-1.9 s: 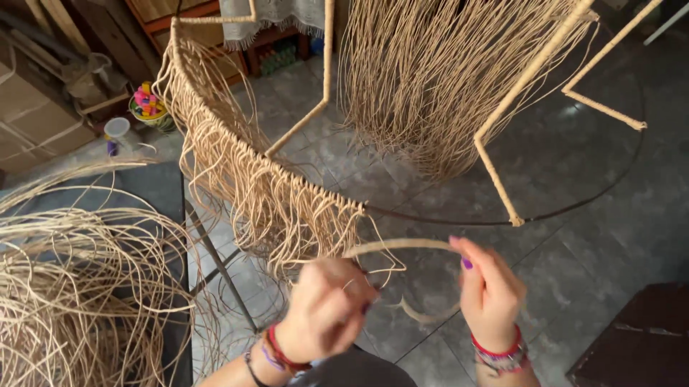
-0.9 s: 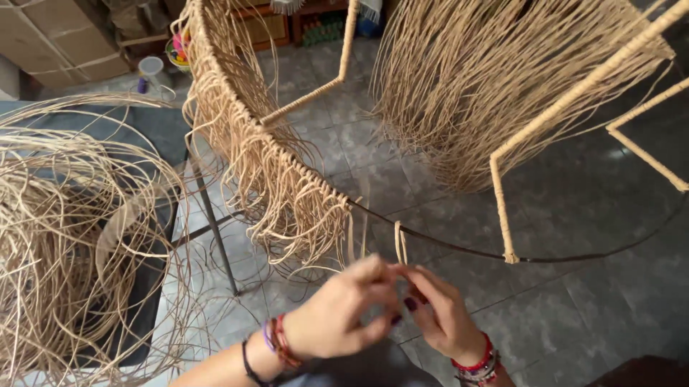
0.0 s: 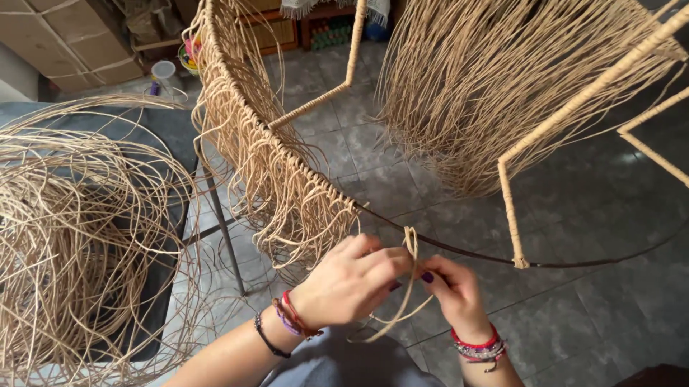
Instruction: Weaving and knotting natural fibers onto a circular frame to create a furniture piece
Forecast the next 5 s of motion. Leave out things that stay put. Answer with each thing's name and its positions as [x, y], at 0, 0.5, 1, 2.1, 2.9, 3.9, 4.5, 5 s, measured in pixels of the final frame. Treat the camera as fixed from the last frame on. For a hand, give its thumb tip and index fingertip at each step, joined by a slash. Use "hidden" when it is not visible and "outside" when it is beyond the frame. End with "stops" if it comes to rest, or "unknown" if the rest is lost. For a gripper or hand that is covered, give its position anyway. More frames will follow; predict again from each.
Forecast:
tan fiber strand: [411, 274] [403, 266] [387, 264] [388, 267] [365, 233] [377, 226] [347, 224] [330, 214]
left hand: [390, 280]/[406, 267] [327, 223]/[332, 207] [302, 212]/[312, 177] [308, 235]/[320, 226] [345, 172]/[363, 212] [349, 106]/[346, 138] [306, 225]/[299, 256] [273, 203]/[275, 232]
right hand: [423, 272]/[415, 275] [420, 262]/[409, 268] [399, 260]/[391, 264] [403, 259]/[398, 257] [376, 263]/[387, 244] [378, 277]/[366, 279] [368, 241]/[366, 229] [367, 220]/[368, 212]

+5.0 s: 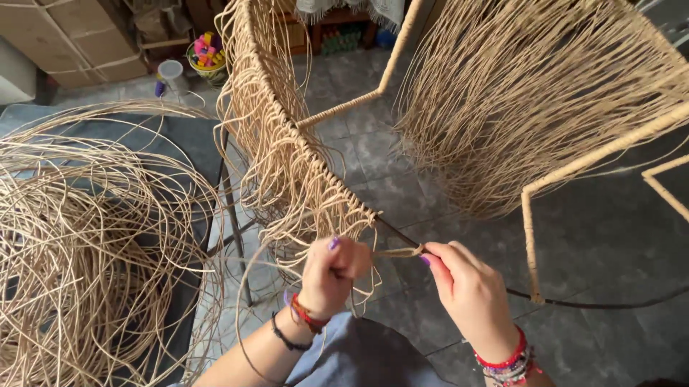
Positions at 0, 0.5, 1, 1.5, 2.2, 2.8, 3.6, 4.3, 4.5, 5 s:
tan fiber strand: [393, 254] [357, 229] [416, 226] hidden hidden hidden hidden hidden hidden hidden
tan fiber strand: hidden hidden hidden hidden hidden hidden [55, 294] [53, 260] [55, 296] [64, 313]
left hand: [335, 242]/[332, 269] [323, 244]/[326, 264] [444, 247]/[438, 217] [406, 309]/[402, 275] [81, 386]/[83, 353] [83, 308]/[78, 295] [3, 367]/outside [124, 370]/[127, 362] outside/[13, 304] outside/[19, 309]
right hand: [427, 259]/[427, 249] [441, 256]/[440, 248] [469, 254]/[463, 243] [438, 326]/[440, 291] outside/[107, 384] [59, 352]/[31, 329] [86, 307]/[85, 326] [62, 285]/[59, 292] [110, 302]/[119, 318] [128, 307]/[119, 307]

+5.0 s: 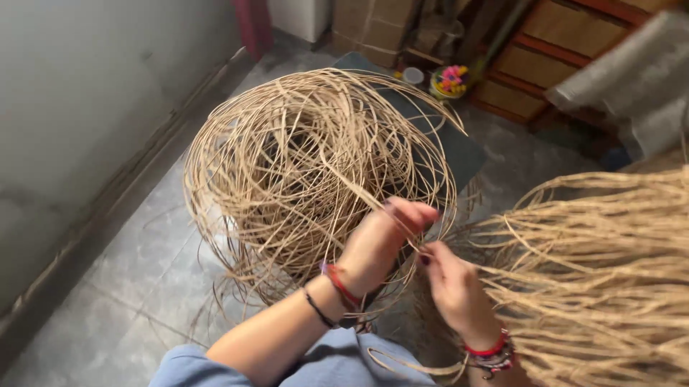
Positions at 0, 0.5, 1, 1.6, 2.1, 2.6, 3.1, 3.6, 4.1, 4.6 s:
tan fiber strand: [411, 239] [407, 251] [414, 300] [415, 297] [410, 303] [408, 327] [415, 356] outside outside outside
left hand: [401, 210]/[417, 221] [412, 271]/[418, 291] [410, 254]/[418, 274] [395, 215]/[415, 233] [397, 238]/[401, 259] [413, 305]/[416, 324] [425, 291]/[432, 314] outside outside outside
right hand: [429, 262]/[420, 257] [416, 298]/[402, 289] [419, 336]/[415, 322] [426, 347]/[410, 340] [416, 351]/[401, 339] [406, 349]/[404, 332] outside/[392, 386] outside outside outside

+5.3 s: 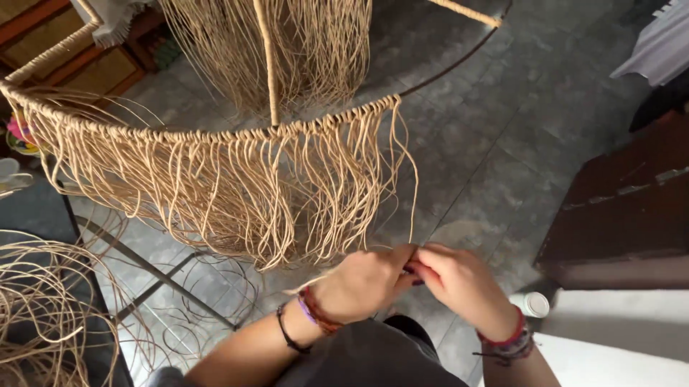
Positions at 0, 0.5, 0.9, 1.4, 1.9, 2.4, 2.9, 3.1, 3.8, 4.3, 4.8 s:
tan fiber strand: [415, 256] [434, 210] [442, 199] [432, 163] [382, 156] [352, 144] [315, 114] [329, 127] [338, 155] [337, 186] [337, 173]
left hand: [410, 277]/[403, 261] [435, 226]/[421, 226] [424, 216]/[419, 218] [402, 174]/[397, 181] [340, 161]/[345, 164] [324, 171]/[321, 164] [342, 160]/[326, 123] [340, 151]/[319, 126] [340, 153]/[339, 161] [300, 137]/[290, 116] [245, 185]/[241, 199]
right hand: [417, 266]/[419, 269] [442, 214]/[451, 217] [460, 188]/[462, 193] [458, 160]/[454, 164] [415, 158]/[409, 160] [397, 124]/[378, 126] [343, 107]/[339, 110] [342, 115]/[337, 113] [357, 182]/[358, 181] [351, 161]/[342, 160] [353, 171]/[344, 170]

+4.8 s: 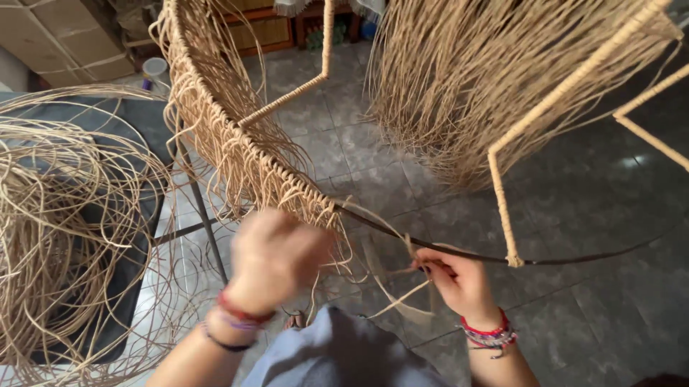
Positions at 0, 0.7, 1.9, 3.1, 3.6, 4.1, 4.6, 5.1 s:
tan fiber strand: [415, 269] [412, 258] [374, 264] [361, 194] [363, 216] [315, 231] [270, 201] [326, 204]
left hand: [329, 239]/[318, 248] [318, 223]/[338, 208] [359, 240]/[382, 203] [368, 175]/[380, 176] [347, 185]/[361, 190] [310, 251]/[318, 276] [260, 210]/[277, 229] [339, 251]/[341, 196]
right hand: [427, 266]/[418, 258] [422, 258]/[412, 257] [383, 267]/[379, 264] [380, 254]/[371, 247] [374, 255]/[362, 254] [360, 266]/[362, 247] [364, 227]/[367, 220] [390, 205]/[381, 194]

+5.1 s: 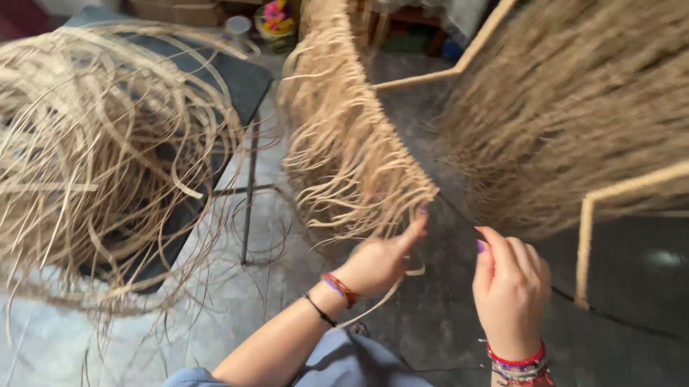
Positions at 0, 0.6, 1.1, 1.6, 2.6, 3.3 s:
tan fiber strand: [415, 220] [468, 249] hidden hidden hidden hidden
tan fiber strand: hidden hidden hidden hidden [41, 166] [123, 198]
left hand: [401, 267]/[424, 215] [326, 278]/[340, 249] [89, 259]/[91, 225] [59, 178]/[52, 159] [41, 180]/[72, 186] [59, 161]/[76, 167]
right hand: [486, 244]/[478, 229] [361, 305]/[358, 268] [127, 280]/[104, 243] [69, 200]/[40, 165] [121, 206]/[115, 216] [189, 233]/[190, 233]

